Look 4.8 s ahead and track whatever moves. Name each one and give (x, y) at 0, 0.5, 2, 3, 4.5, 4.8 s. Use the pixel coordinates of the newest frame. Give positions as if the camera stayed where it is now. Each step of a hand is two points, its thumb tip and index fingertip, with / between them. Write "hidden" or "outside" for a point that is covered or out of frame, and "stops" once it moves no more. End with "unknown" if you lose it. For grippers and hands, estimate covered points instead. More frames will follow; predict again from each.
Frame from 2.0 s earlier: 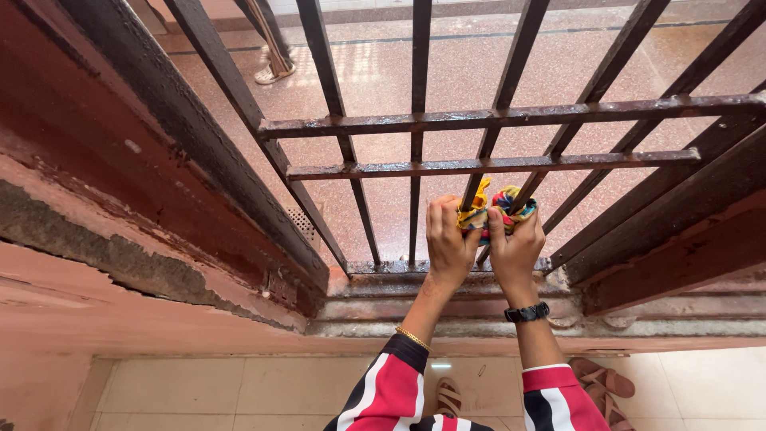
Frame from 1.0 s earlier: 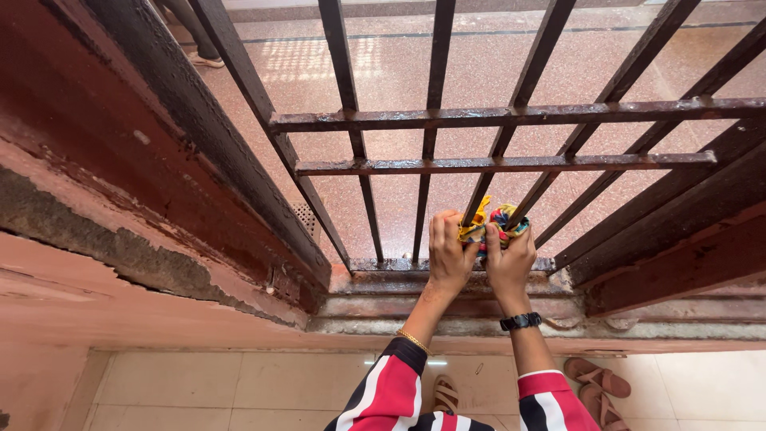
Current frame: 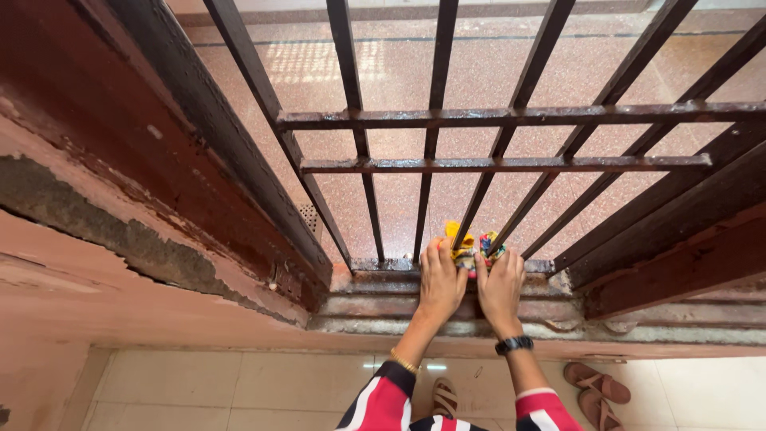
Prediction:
multicolored cloth: (473, 245) (492, 241) (472, 256) (510, 199) (513, 204) (501, 214)
left hand: (466, 269)/(447, 238) (470, 265)/(460, 235) (448, 266)/(447, 265) (499, 215)/(466, 184) (487, 214)/(462, 182) (487, 221)/(461, 196)
right hand: (476, 256)/(500, 253) (513, 261)/(531, 251) (487, 272)/(503, 259) (524, 215)/(544, 203) (533, 207)/(557, 190) (518, 230)/(536, 213)

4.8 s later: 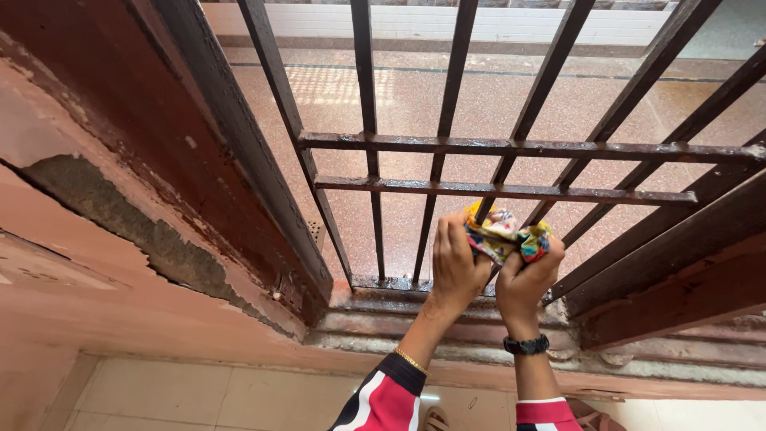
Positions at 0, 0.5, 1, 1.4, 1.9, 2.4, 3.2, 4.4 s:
multicolored cloth: (504, 235) (488, 260) (470, 275) (470, 301) (469, 309) (435, 215) (426, 248) (421, 281)
left hand: (490, 241)/(466, 215) (467, 269)/(454, 247) (456, 296)/(444, 264) (458, 317)/(445, 299) (457, 325)/(435, 298) (402, 240)/(402, 217) (397, 263)/(394, 249) (374, 215)/(386, 211)
right hand: (520, 250)/(538, 235) (499, 271)/(516, 262) (494, 282)/(505, 267) (470, 327)/(501, 285) (496, 309)/(485, 278) (419, 201)/(456, 189) (412, 244)/(435, 237) (417, 277)/(449, 259)

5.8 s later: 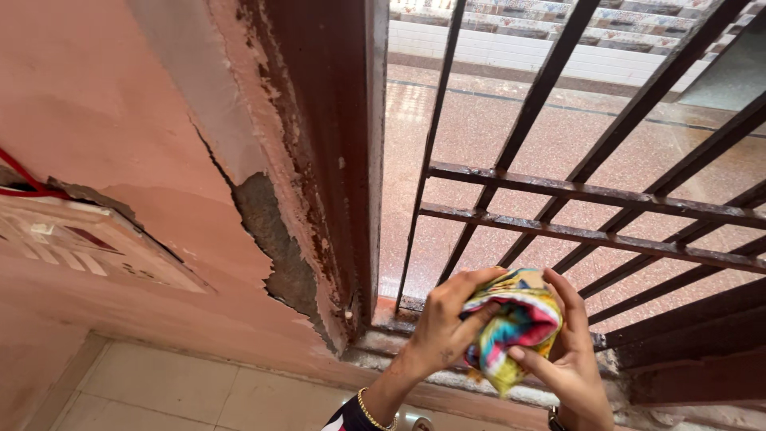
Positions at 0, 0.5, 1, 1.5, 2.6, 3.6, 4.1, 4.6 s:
multicolored cloth: (515, 323) (494, 244) (483, 261) (465, 286) (467, 301) (488, 245) (501, 240) (491, 248)
left hand: (503, 302)/(505, 267) (463, 244)/(459, 243) (456, 259)/(455, 249) (443, 288)/(437, 276) (445, 294)/(432, 284) (473, 272)/(465, 245) (484, 225)/(475, 216) (480, 243)/(463, 234)
right hand: (519, 343)/(549, 281) (548, 260)/(542, 247) (519, 270)/(521, 260) (495, 300)/(494, 287) (521, 311)/(504, 293) (539, 266)/(552, 254) (526, 237)/(535, 228) (501, 243)/(521, 237)

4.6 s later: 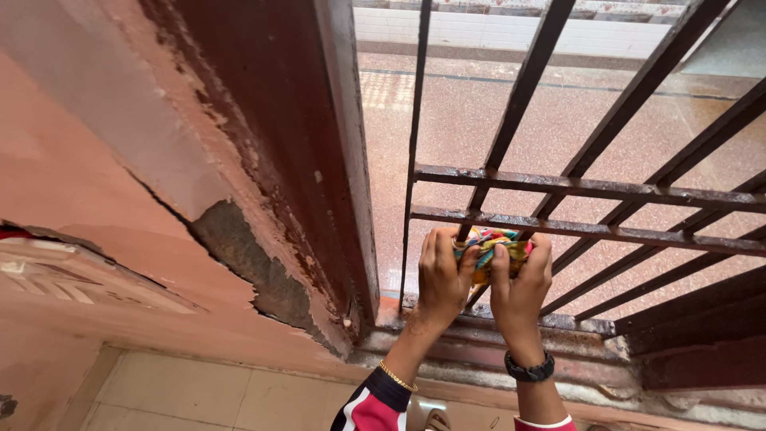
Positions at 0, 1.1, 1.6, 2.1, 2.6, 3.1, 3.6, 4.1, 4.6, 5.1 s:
multicolored cloth: (491, 249) (457, 296) (494, 280) (497, 236) (488, 246) (476, 263) (457, 294) (469, 311) (484, 235) (456, 276)
left hand: (478, 245)/(461, 236) (447, 295)/(432, 280) (466, 282)/(449, 272) (480, 234)/(452, 220) (477, 248)/(450, 228) (466, 265)/(441, 246) (448, 297)/(428, 281) (467, 320)/(452, 301) (482, 244)/(483, 245) (456, 285)/(456, 281)
right hand: (500, 244)/(521, 236) (466, 304)/(485, 292) (493, 296)/(537, 285) (498, 244)/(536, 233) (497, 253)/(516, 239) (483, 270)/(500, 256) (464, 301)/(482, 288) (491, 322)/(516, 308) (514, 252)/(534, 244) (479, 293)/(494, 282)

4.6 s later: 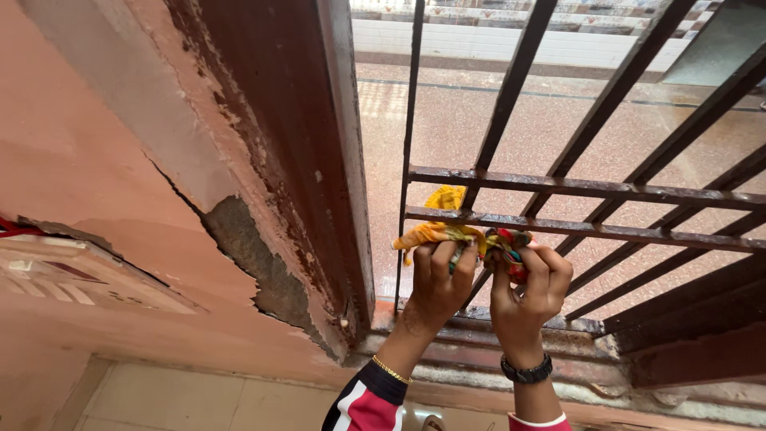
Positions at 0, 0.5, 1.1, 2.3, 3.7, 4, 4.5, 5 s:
multicolored cloth: (472, 238) (447, 280) (443, 313) (467, 272) (401, 278) (390, 266) (393, 286) (392, 318)
left hand: (470, 247)/(470, 248) (447, 289)/(447, 285) (438, 324)/(435, 308) (456, 278)/(452, 269) (408, 325)/(377, 300) (400, 315)/(368, 275) (400, 323)/(380, 290) (398, 346)/(380, 316)
right hand: (500, 255)/(519, 247) (469, 297)/(483, 285) (463, 321)/(472, 309) (482, 286)/(500, 276) (415, 269)/(432, 248) (400, 252)/(414, 238) (405, 284)/(414, 271) (403, 314)/(408, 303)

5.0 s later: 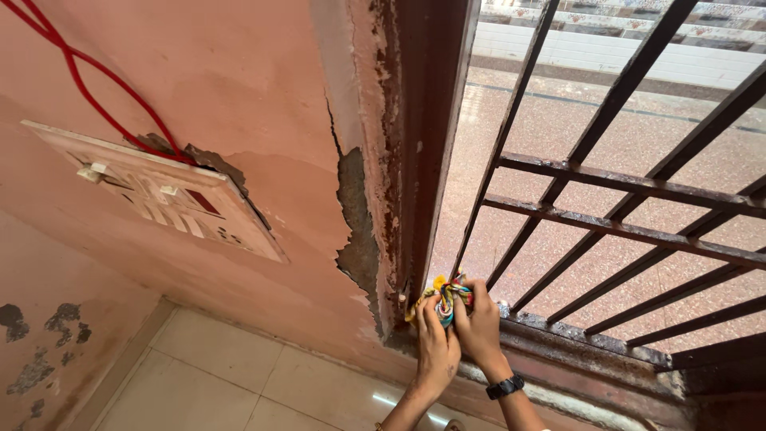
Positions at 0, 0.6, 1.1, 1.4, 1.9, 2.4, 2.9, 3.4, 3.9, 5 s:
multicolored cloth: (446, 298) (476, 234) (468, 258) (461, 275) (463, 290) (477, 238) (463, 272) (469, 306) (519, 213) (653, 242)
left hand: (449, 325)/(436, 294) (472, 269)/(454, 233) (474, 289)/(452, 256) (463, 303)/(445, 274) (466, 315)/(446, 285) (494, 269)/(459, 233) (477, 305)/(450, 274) (469, 335)/(450, 307) (508, 232)/(522, 208) (672, 269)/(687, 246)
right hand: (458, 296)/(464, 287) (471, 239)/(500, 216) (460, 264)/(481, 243) (454, 281)/(470, 264) (467, 290)/(476, 277) (470, 239)/(493, 216) (458, 276)/(475, 256) (481, 304)/(488, 286) (549, 226)/(561, 201) (706, 285)/(717, 250)

